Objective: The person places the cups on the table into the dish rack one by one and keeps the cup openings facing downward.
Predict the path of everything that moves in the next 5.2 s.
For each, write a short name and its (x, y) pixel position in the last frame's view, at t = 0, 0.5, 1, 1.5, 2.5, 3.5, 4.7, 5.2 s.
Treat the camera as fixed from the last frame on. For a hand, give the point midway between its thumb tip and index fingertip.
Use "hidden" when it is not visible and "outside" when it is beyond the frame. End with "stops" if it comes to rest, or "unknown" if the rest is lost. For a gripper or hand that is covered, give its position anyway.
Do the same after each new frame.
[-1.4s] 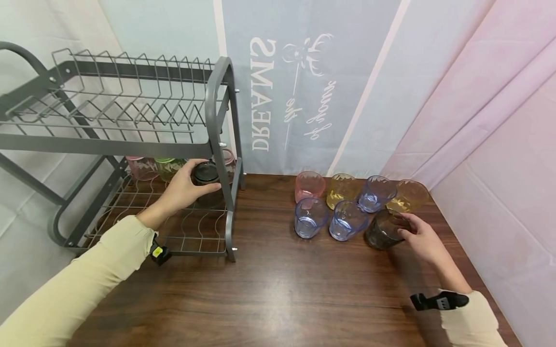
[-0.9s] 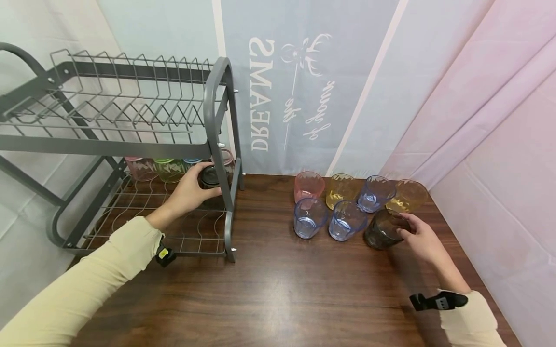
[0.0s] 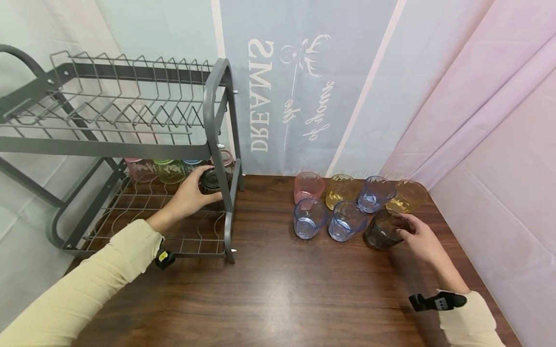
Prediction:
smoky gray cup: (384, 230) (384, 230) (384, 230) (384, 230) (392, 231) (365, 230) (316, 237) (315, 239)
left hand: (220, 180) (216, 177) (212, 177) (198, 179) (202, 199) (282, 224) (321, 241) (318, 240)
right hand: (402, 224) (403, 225) (403, 225) (403, 225) (414, 221) (383, 218) (328, 229) (325, 229)

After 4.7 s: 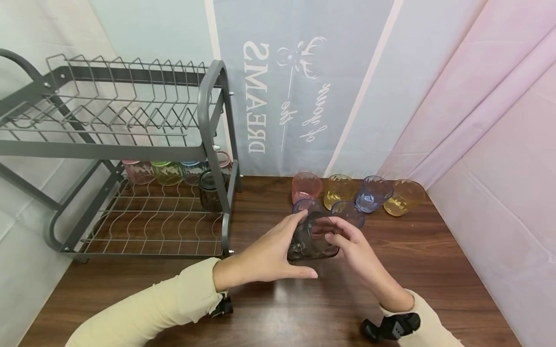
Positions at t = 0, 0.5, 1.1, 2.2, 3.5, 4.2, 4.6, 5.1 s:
smoky gray cup: (313, 238) (312, 240) (310, 240) (303, 239) (284, 232) (277, 228) (271, 236) (232, 232)
left hand: (317, 241) (315, 241) (313, 243) (305, 238) (297, 231) (291, 225) (286, 232) (246, 226)
right hand: (325, 229) (322, 229) (321, 232) (306, 241) (346, 221) (368, 208) (372, 209) (363, 210)

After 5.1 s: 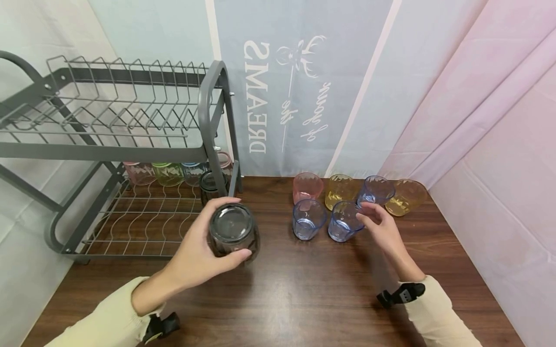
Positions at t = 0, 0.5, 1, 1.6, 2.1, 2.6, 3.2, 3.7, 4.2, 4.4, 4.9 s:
smoky gray cup: (234, 232) (183, 218) (169, 197) (170, 189) (173, 186) (180, 186) (182, 189) stops
left hand: (247, 226) (193, 209) (173, 188) (173, 178) (175, 169) (183, 175) stops

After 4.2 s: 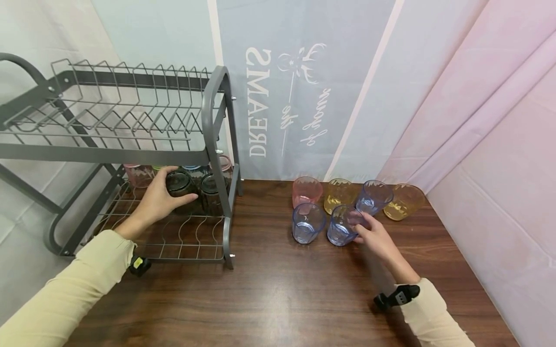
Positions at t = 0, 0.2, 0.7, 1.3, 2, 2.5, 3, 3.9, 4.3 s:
clear blue cup: (345, 225) (345, 225) (345, 225) (345, 225) (345, 226) (348, 224) (354, 221) (348, 224) (334, 234)
left hand: (186, 180) (186, 180) (185, 180) (177, 174) (165, 181) (160, 192) (198, 223) (261, 231) (285, 227)
right hand: (358, 221) (358, 220) (358, 220) (359, 220) (362, 219) (367, 216) (373, 213) (365, 214) (348, 222)

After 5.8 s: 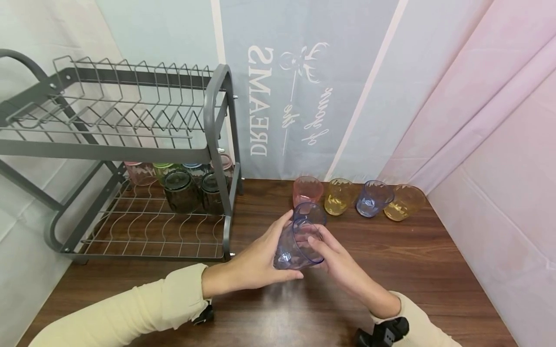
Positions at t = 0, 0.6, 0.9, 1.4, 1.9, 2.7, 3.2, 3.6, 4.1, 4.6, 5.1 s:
clear blue cup: (299, 245) (293, 239) (292, 238) (295, 240) (284, 237) (279, 246) (264, 249) (235, 245) (185, 240) (139, 212) (127, 189)
left hand: (301, 243) (297, 243) (298, 242) (293, 241) (289, 235) (286, 243) (273, 246) (243, 238) (191, 228) (142, 197) (127, 172)
right hand: (309, 234) (312, 236) (313, 236) (306, 240) (311, 244) (334, 222) (340, 212) (336, 210) (327, 214) stops

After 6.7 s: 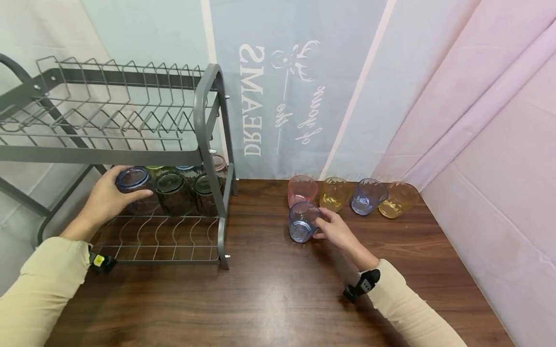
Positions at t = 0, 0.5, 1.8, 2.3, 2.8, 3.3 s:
left hand: (140, 179) (141, 180) (136, 185) (140, 199) (161, 217) (203, 235)

